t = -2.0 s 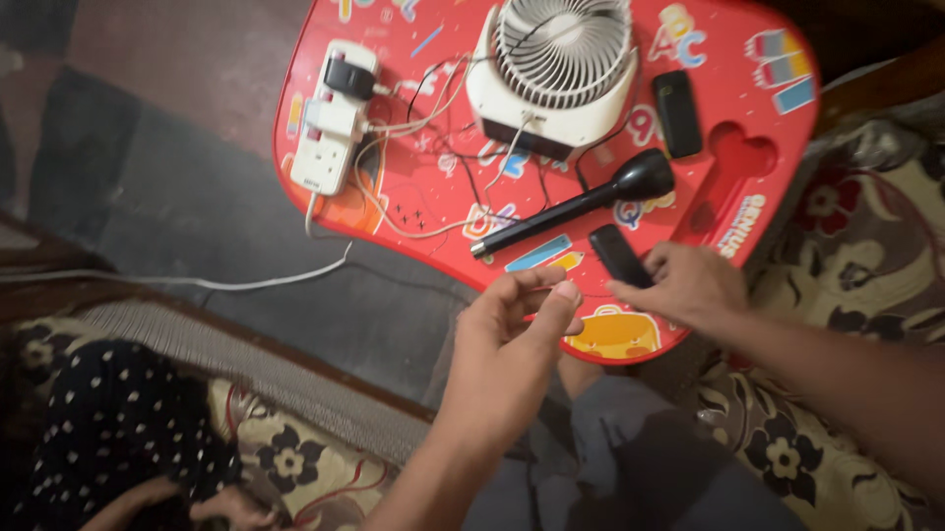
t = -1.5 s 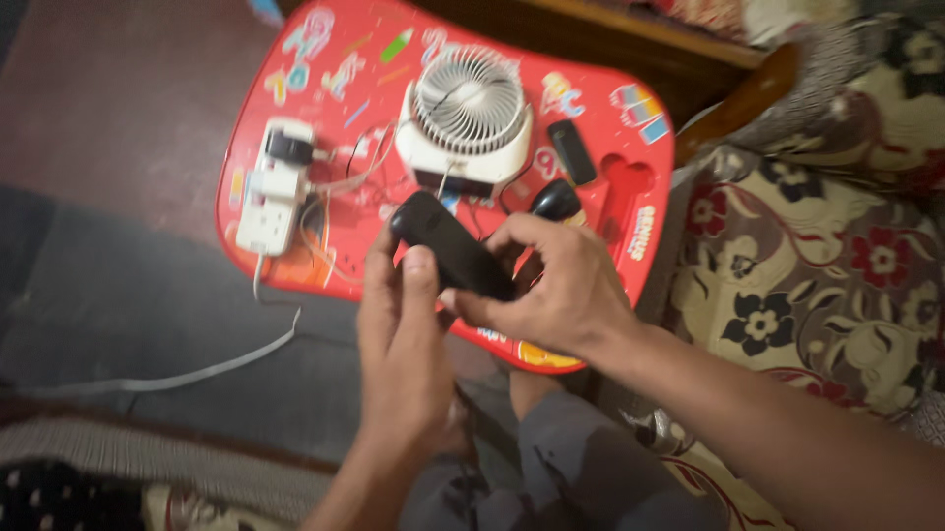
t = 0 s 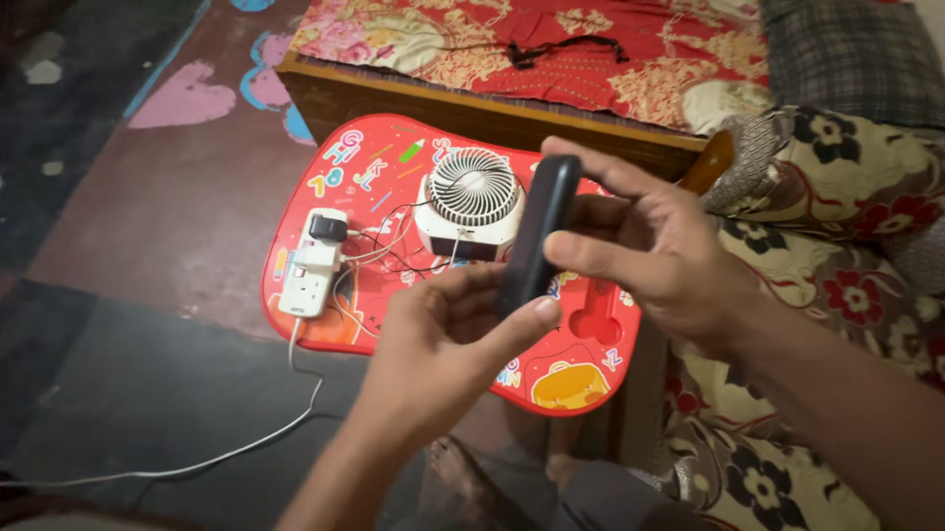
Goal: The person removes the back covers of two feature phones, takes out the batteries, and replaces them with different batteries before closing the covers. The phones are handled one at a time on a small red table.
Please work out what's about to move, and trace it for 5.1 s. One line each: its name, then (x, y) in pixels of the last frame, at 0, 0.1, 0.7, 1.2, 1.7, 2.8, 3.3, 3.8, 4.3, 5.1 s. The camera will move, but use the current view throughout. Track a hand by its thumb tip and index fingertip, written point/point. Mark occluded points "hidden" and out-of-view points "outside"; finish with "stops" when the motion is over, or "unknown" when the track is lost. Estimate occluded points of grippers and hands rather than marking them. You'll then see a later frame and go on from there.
black feature phone: (540, 236) (564, 223) (666, 206) (732, 192) (721, 226) (707, 193) (685, 217) (743, 240) (752, 258) (760, 205)
black phone back cover: hidden hidden hidden hidden hidden hidden (688, 217) (748, 240) (754, 258) (764, 204)
left hand: (549, 306)/(532, 276) (571, 296)/(556, 277) (694, 261)/(630, 250) (759, 253)/(683, 241) (755, 291)/(684, 259) (738, 230)/(693, 241) (693, 248)/(685, 162) (771, 270)/(759, 188) (810, 295)/(760, 198) (766, 271)/(679, 178)
right hand: (562, 252)/(547, 156) (589, 234)/(569, 140) (696, 203)/(652, 139) (781, 193)/(707, 125) (787, 230)/(694, 166) (725, 193)/(681, 172) (693, 171)/(653, 220) (699, 191)/(655, 225) (701, 225)/(669, 263) (798, 132)/(745, 192)

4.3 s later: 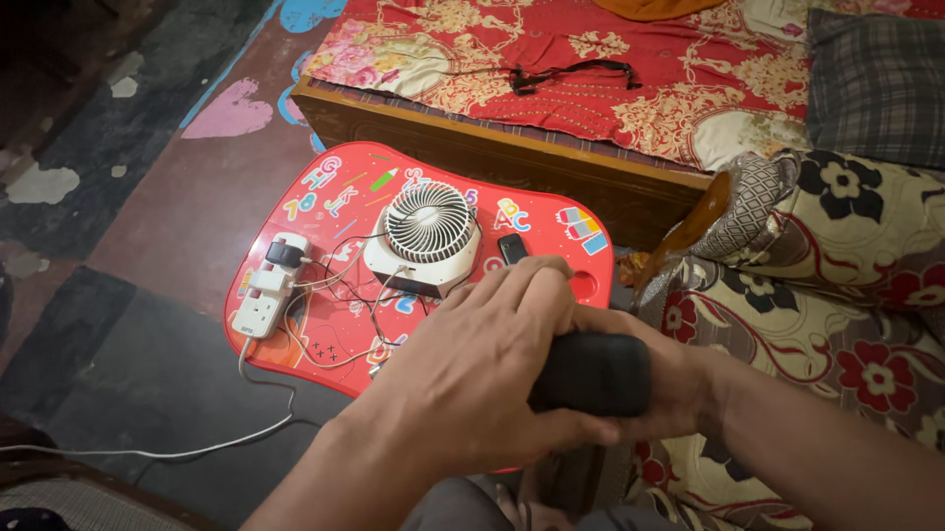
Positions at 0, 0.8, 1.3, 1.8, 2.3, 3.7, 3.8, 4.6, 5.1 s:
black feature phone: (583, 373) (512, 336) (558, 286) (553, 307) (498, 309) (222, 341) (216, 347) (193, 358) (162, 350)
black phone back cover: (586, 373) (515, 336) (562, 285) (556, 307) (501, 309) (222, 341) (216, 347) (193, 358) (162, 350)
left hand: (607, 441)/(558, 315) (537, 408)/(441, 291) (578, 348)/(488, 241) (552, 367)/(497, 194) (497, 372)/(445, 269) (208, 381)/(178, 238) (209, 386)/(186, 273) (186, 391)/(179, 323) (151, 403)/(152, 311)
right hand: (567, 316)/(525, 356) (547, 258)/(452, 331) (618, 200)/(491, 275) (599, 239)/(486, 290) (535, 223)/(444, 289) (266, 264)/(224, 287) (262, 267)/(198, 294) (209, 285)/(178, 293) (172, 310)/(166, 309)

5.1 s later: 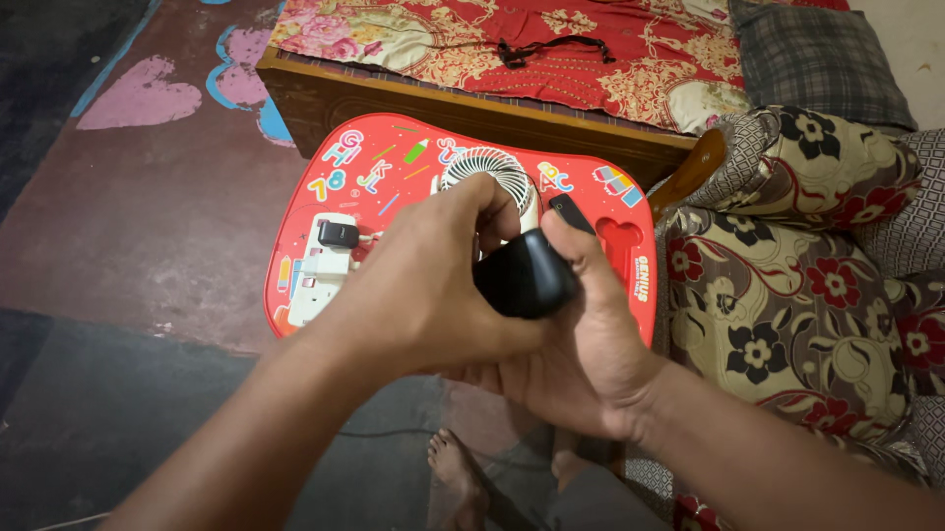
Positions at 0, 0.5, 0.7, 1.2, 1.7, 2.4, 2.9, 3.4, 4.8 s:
black feature phone: (523, 276) (547, 265) (564, 238) (594, 245) (625, 192) (602, 210) (642, 210) (726, 193) (713, 176)
black phone back cover: (523, 276) (547, 265) (558, 235) (409, 225) (437, 257) (603, 306) hidden hidden hidden
flat black phone battery: hidden hidden hidden (555, 260) (593, 207) (603, 236) (656, 234) (747, 217) (776, 72)
left hand: (548, 325)/(506, 235) (573, 293)/(550, 229) (611, 282)/(553, 201) (357, 139)/(365, 159) (357, 194)/(431, 192) (540, 167)/(628, 193) (610, 180)/(653, 190) (695, 145)/(722, 164) (791, 172)/(706, 158)
right hand: (569, 220)/(459, 249) (575, 203)/(472, 244) (599, 179)/(467, 229) (697, 145)/(533, 195) (704, 106)/(576, 155) (607, 170)/(597, 125) (674, 198)/(682, 180) (753, 145)/(734, 152) (810, 59)/(792, 73)

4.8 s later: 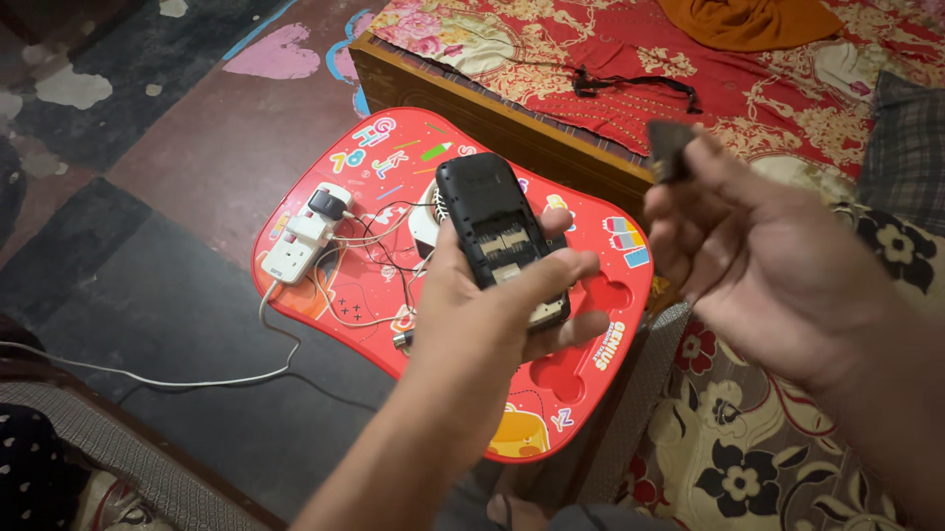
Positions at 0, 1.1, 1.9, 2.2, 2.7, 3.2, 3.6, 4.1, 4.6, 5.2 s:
black feature phone: (499, 239) (479, 236) (410, 249) (357, 250) (288, 240) (224, 220) (224, 230) (212, 212) (220, 195) (295, 271)
flat black phone battery: (670, 150) (578, 220) (390, 274) (333, 278) (267, 266) (197, 241) (202, 251) (193, 234) (226, 222) (289, 303)
left hand: (571, 262)/(520, 219) (541, 235)/(530, 221) (371, 202)/(458, 244) (319, 200)/(395, 257) (251, 202)/(329, 248) (186, 174)/(266, 221) (188, 191)/(258, 236) (187, 187)/(242, 203) (182, 157)/(248, 173) (273, 217)/(322, 210)
right hand: (712, 145)/(690, 157) (620, 216)/(603, 198) (418, 271)/(403, 227) (358, 266)/(350, 234) (267, 301)/(244, 225) (180, 240)/(175, 201) (188, 275)/(180, 212) (188, 243)/(166, 187) (182, 244)/(194, 183) (306, 251)/(331, 255)

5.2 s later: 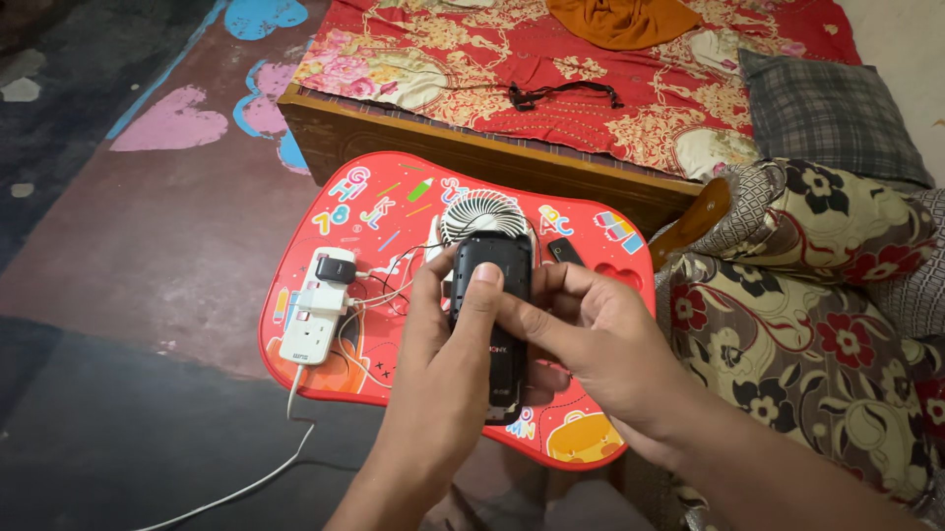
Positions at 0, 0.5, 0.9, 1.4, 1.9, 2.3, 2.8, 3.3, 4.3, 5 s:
black feature phone: (492, 324) (595, 271) (657, 220) (648, 244) (685, 237) (726, 204) (728, 177) (737, 177) (736, 218) (636, 224)
black phone back cover: hidden hidden (681, 229) (739, 177) (749, 180) (745, 158) (736, 170) (739, 174) (736, 218) (636, 224)
flat black phone battery: (501, 358) (609, 304) (640, 287) (679, 267) (691, 263) (748, 237) hidden hidden hidden hidden
left hand: (481, 274)/(484, 258) (602, 262)/(578, 251) (682, 234)/(644, 227) (660, 225)/(634, 228) (701, 213)/(686, 217) (739, 162)/(720, 174) (799, 151)/(727, 159) (789, 130)/(750, 133) (757, 177)/(736, 183) (631, 232)/(637, 227)
right hand: (508, 300)/(508, 299) (610, 247)/(605, 214) (705, 163)/(677, 168) (726, 145)/(672, 146) (764, 111)/(704, 142) (803, 52)/(718, 90) (768, 134)/(703, 87) (769, 145)/(707, 81) (743, 133)/(697, 147) (648, 124)/(631, 168)

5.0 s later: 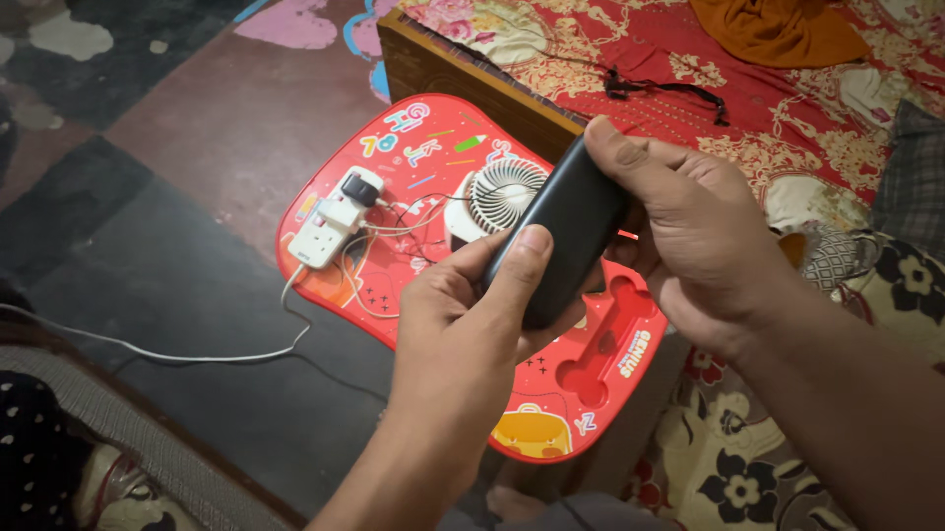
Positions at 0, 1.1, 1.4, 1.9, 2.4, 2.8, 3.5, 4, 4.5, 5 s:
black feature phone: (561, 233) (347, 286) (344, 302) (366, 254) (405, 258) (460, 242) (613, 235) (647, 243) (641, 234) (631, 232)
black phone back cover: (561, 233) (347, 286) (344, 302) (366, 254) (405, 258) (460, 242) (613, 235) (647, 243) (641, 234) (631, 232)
left hand: (531, 236)/(566, 237) (344, 265)/(391, 279) (353, 258)/(398, 282) (351, 218)/(393, 251) (353, 197)/(358, 191) (430, 207)/(399, 188) (615, 237)/(576, 216) (696, 280)/(680, 294) (650, 300)/(632, 310) (636, 302)/(621, 314)
right hand: (613, 129)/(590, 174) (378, 225)/(387, 202) (376, 236)/(382, 226) (339, 284)/(359, 283) (409, 278)/(407, 282) (463, 287)/(483, 255) (604, 283)/(622, 263) (640, 264)/(666, 258) (634, 251)/(656, 264) (604, 248)/(630, 220)

